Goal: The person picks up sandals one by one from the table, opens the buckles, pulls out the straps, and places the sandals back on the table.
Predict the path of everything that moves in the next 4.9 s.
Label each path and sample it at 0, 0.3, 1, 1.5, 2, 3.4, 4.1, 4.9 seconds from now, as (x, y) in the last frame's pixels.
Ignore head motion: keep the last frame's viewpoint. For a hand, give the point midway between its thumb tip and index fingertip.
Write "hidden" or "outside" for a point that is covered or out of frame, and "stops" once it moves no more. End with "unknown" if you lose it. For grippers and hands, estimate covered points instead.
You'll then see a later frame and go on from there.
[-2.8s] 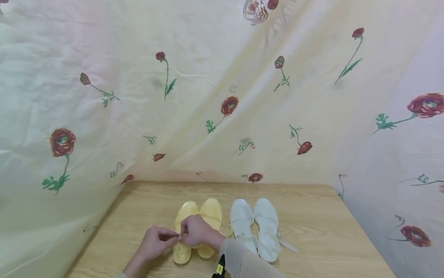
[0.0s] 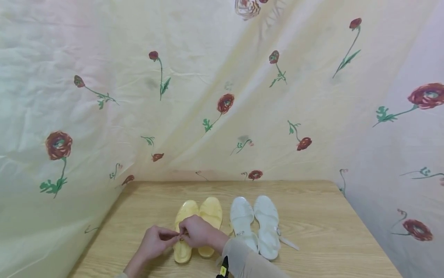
left hand: (187, 237) (187, 237) (187, 237) (186, 237) (186, 237) (186, 235) (181, 228) (171, 229)
right hand: (190, 237) (189, 235) (189, 235) (187, 238) (187, 237) (192, 234) (186, 228) (188, 230)

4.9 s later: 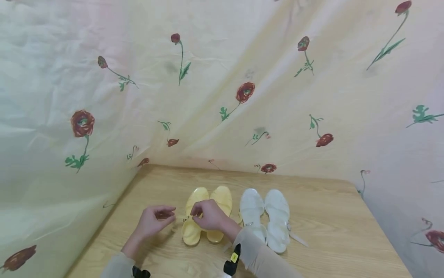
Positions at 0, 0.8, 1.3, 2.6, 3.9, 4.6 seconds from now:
left hand: (183, 214) (196, 218) stops

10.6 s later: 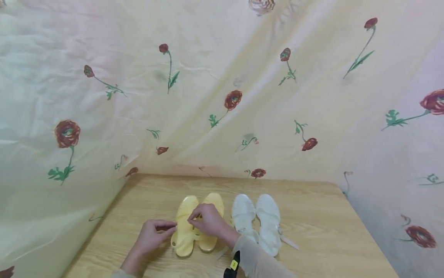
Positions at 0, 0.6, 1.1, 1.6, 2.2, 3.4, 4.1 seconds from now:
left hand: (184, 227) (184, 217) (167, 224) (202, 213) (223, 224) (223, 226) (215, 226)
right hand: (196, 221) (192, 210) (217, 208) (230, 227) (230, 226) (225, 227) (223, 227)

